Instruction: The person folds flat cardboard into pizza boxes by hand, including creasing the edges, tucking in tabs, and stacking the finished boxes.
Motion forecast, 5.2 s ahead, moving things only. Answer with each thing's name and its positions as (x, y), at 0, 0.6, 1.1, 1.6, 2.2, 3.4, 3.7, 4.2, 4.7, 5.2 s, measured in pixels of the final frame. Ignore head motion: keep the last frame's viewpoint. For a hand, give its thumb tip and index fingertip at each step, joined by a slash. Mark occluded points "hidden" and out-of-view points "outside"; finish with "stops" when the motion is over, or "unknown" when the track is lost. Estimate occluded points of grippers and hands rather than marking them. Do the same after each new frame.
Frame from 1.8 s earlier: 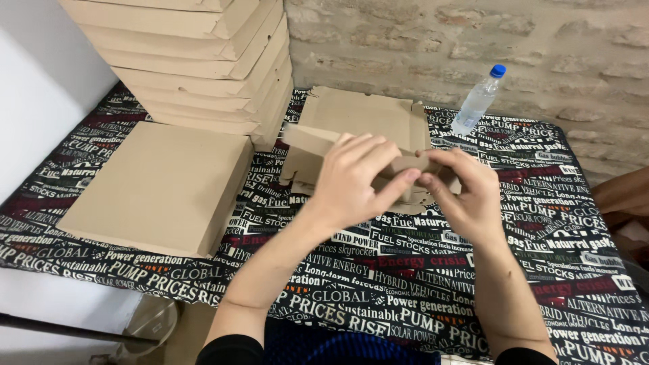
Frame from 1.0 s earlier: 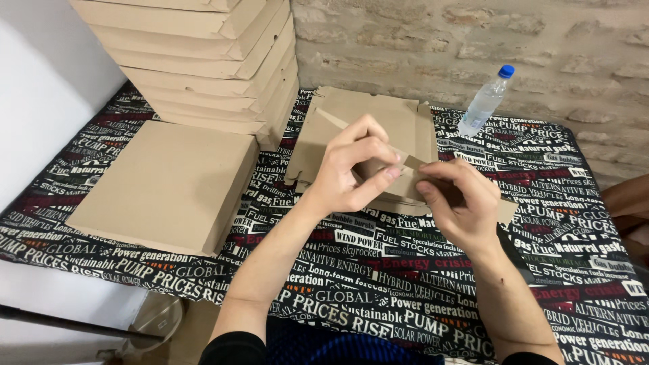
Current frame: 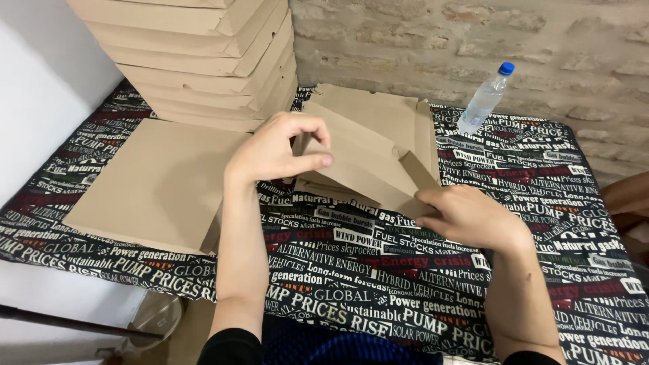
brown cardboard pizza box half: (363, 167) (359, 206) (367, 273) stops
brown cardboard pizza box half: (371, 122) (371, 122) (371, 122) (371, 122) (363, 125) (391, 136) (403, 153) (403, 174) (393, 179) (387, 179)
left hand: (332, 163)/(332, 154) (367, 257)/(406, 262) (371, 360)/(373, 360) (347, 179)/(353, 171) (355, 190)/(363, 192) (371, 146)/(371, 137) (415, 156)/(397, 159) (404, 178)/(399, 165) (393, 191)/(391, 192) (391, 207)/(395, 199)
right hand: (427, 221)/(424, 218) (419, 207)/(407, 200) (389, 205)/(380, 201) (385, 196)/(381, 183) (400, 178)/(393, 173) (445, 140)/(441, 138) (439, 158)/(452, 148) (426, 178)/(438, 179) (406, 195)/(419, 189) (403, 200)/(411, 194)

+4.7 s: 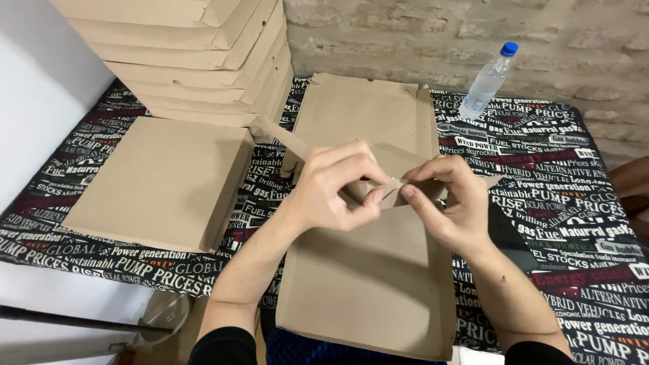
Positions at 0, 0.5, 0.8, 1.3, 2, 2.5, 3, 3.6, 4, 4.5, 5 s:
brown cardboard pizza box half: (380, 174) (376, 173) (376, 177) (375, 173) (379, 173) (381, 175) (381, 177) (378, 172) (373, 170) (347, 153) (380, 155)
left hand: (387, 185)/(384, 186) (386, 201)/(389, 192) (383, 201)/(392, 185) (390, 184)/(383, 187) (398, 192)/(386, 179) (386, 189)/(385, 179) (381, 187)/(384, 175) (353, 174)/(346, 161) (361, 185)/(356, 182) (416, 182)/(407, 174) (395, 165)/(384, 158)
right hand: (402, 188)/(416, 181) (400, 192)/(407, 186) (404, 192)/(411, 185) (406, 187)/(417, 183) (410, 181)/(422, 178) (410, 189)/(423, 183) (407, 189)/(417, 185) (432, 200)/(441, 194) (436, 205)/(438, 197) (419, 191)/(423, 174) (430, 156)/(430, 153)

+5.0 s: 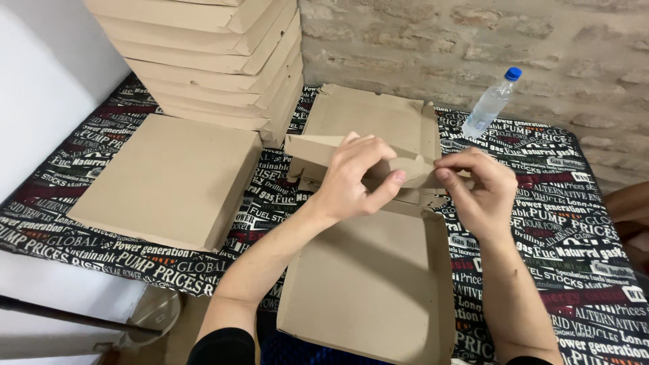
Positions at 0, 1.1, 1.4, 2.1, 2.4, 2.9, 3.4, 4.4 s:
brown cardboard pizza box half: (390, 164) (393, 173) (393, 172) (379, 176) (378, 164) (365, 163) (363, 166) (356, 168)
left hand: (406, 174)/(395, 167) (408, 192)/(412, 171) (391, 180)/(388, 164) (386, 180)/(383, 178) (385, 171)/(389, 153) (416, 207)/(404, 164) (413, 212)/(400, 165) (425, 231)/(429, 203)
right hand: (438, 168)/(438, 165) (421, 179)/(427, 175) (428, 193)/(433, 173) (444, 199)/(446, 188) (444, 183)/(449, 176) (432, 196)/(431, 190) (444, 188)/(453, 188) (416, 210)/(439, 193)

